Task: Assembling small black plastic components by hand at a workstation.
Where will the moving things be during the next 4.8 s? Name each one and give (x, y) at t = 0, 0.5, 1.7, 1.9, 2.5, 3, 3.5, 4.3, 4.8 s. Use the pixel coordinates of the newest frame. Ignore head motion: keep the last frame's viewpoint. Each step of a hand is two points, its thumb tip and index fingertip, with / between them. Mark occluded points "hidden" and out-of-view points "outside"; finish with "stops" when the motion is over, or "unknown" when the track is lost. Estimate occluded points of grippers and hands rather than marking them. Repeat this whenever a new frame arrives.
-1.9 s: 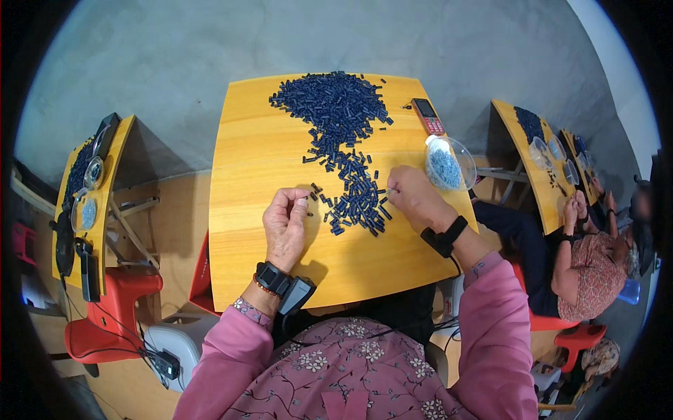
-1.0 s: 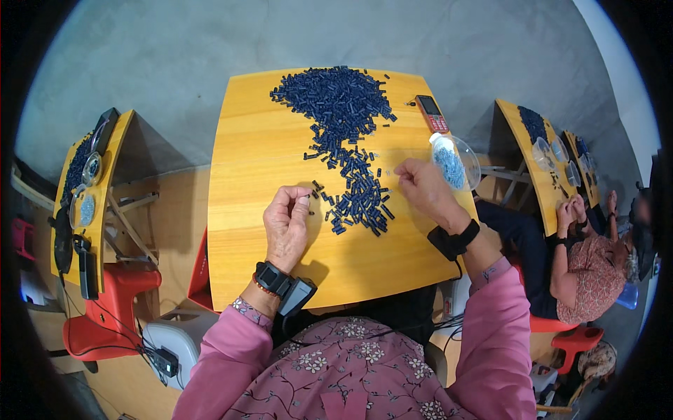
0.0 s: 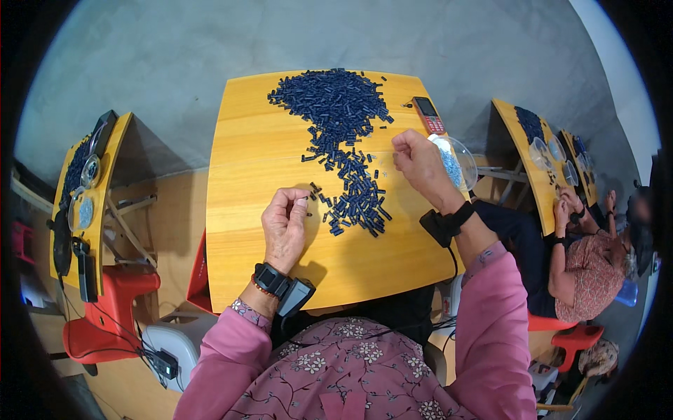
right hand: (398, 154)/(398, 149) (387, 172)/(389, 170) (378, 155)/(376, 141) (373, 153)/(370, 135) (374, 156)/(374, 149) (377, 152)/(377, 149) (392, 149)/(389, 143) (389, 164)/(389, 162) (385, 164)/(384, 161)

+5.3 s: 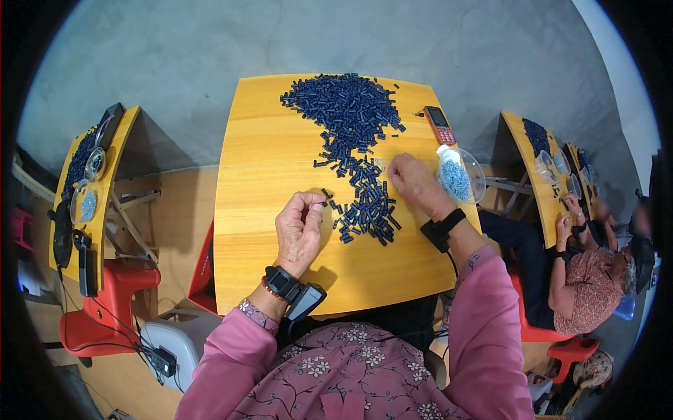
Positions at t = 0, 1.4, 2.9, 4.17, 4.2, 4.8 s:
left hand: (318, 206)/(321, 203) (326, 206)/(328, 200) (313, 199)/(313, 189) (325, 203)/(325, 194) (327, 204)/(327, 195) (336, 210)/(335, 205)
right hand: (394, 171)/(395, 172) (337, 200)/(336, 195) (335, 204)/(328, 197) (352, 200)/(347, 193) (351, 199)/(346, 191) (345, 201)/(341, 194)

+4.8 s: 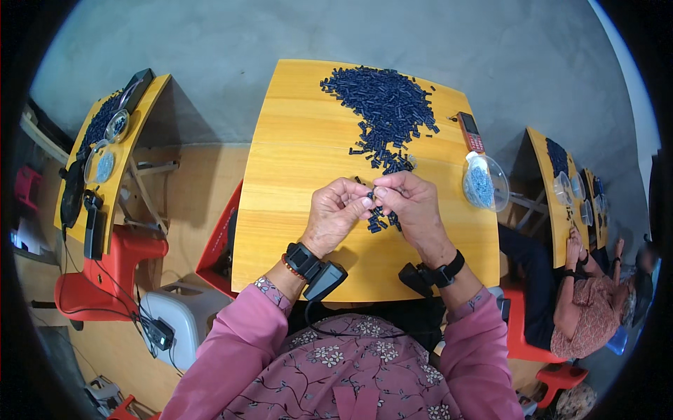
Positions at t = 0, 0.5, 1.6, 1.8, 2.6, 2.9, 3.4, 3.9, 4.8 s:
right hand: (380, 190)/(376, 183) (379, 191)/(376, 184) (381, 193)/(382, 188) (381, 194)/(382, 189) (375, 201)/(375, 200) (380, 203)/(378, 201) (376, 206)/(373, 193) (378, 204)/(374, 200) (366, 214)/(368, 195)

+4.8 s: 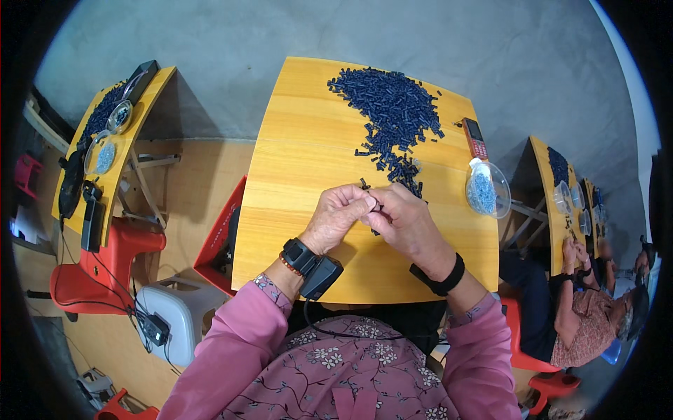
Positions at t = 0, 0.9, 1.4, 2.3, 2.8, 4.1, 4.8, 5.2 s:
small black plastic tube: (376, 207) (374, 207) (376, 204) (370, 191) (271, 176) hidden hidden hidden
left hand: (370, 201)/(373, 205) (370, 206)/(373, 210) (371, 206)/(375, 209) (366, 195)/(370, 197) (272, 183)/(267, 181) (353, 204)/(355, 194) (347, 195)/(350, 190) (343, 183)/(344, 177)
right hand: (370, 217)/(373, 198) (368, 218)/(371, 202) (367, 219)/(373, 204) (389, 228)/(394, 207) (405, 260)/(406, 256) (403, 260)/(406, 254) stops

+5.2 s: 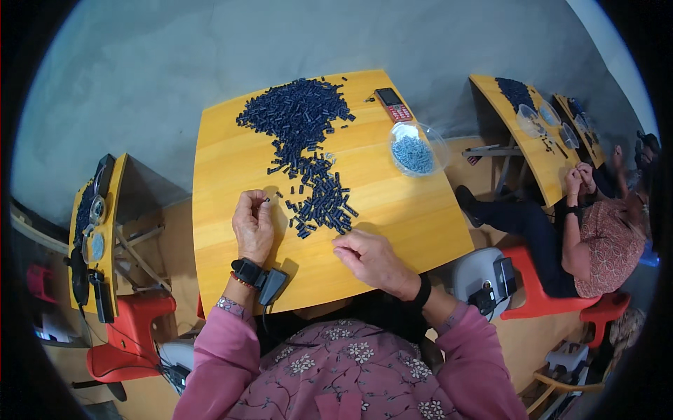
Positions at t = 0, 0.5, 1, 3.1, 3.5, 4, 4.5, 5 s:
pinch of light blue rings: hidden hidden (410, 153) (335, 147) stops
tiny light blue ring: hidden hidden hidden hidden hidden hidden (368, 182) (365, 216)
right hand: (340, 251)/(338, 245) (414, 164)/(405, 140) (415, 158)/(410, 151) (351, 137)/(346, 135) (352, 136)/(348, 136) (365, 199)/(366, 198) (371, 195)/(369, 192) (370, 222)/(367, 212)

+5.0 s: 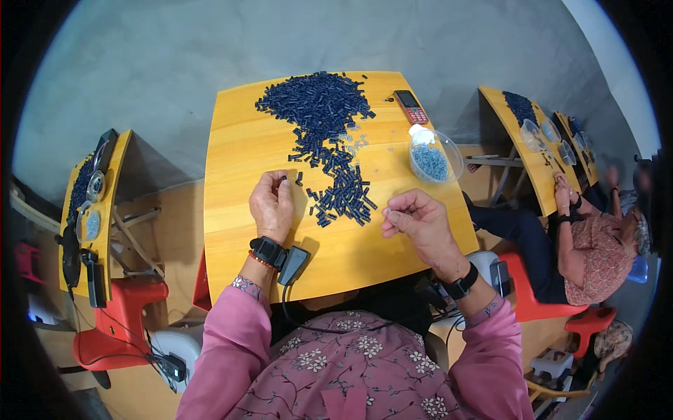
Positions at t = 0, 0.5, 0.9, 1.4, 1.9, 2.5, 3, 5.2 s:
small black plastic tube: (283, 178) (297, 194) (324, 223) (324, 229) (331, 231) (339, 237) (338, 237) (333, 240)
tiny light blue ring: (387, 208) (381, 216) (366, 224) (350, 228) (346, 230) (346, 233) (344, 235) hidden
left hand: (285, 182)/(285, 177) (294, 197)/(295, 190) (315, 222)/(319, 212) (316, 229)/(322, 220) (321, 228)/(327, 221) (340, 241)/(334, 232) (339, 242)/(332, 236) (327, 243)/(323, 241)
right hand: (391, 214)/(389, 204) (390, 223)/(384, 213) (375, 226)/(369, 219) (361, 230)/(353, 223) (353, 231)/(347, 225) (351, 232)/(344, 225) (351, 234)/(345, 229) (345, 242)/(339, 233)

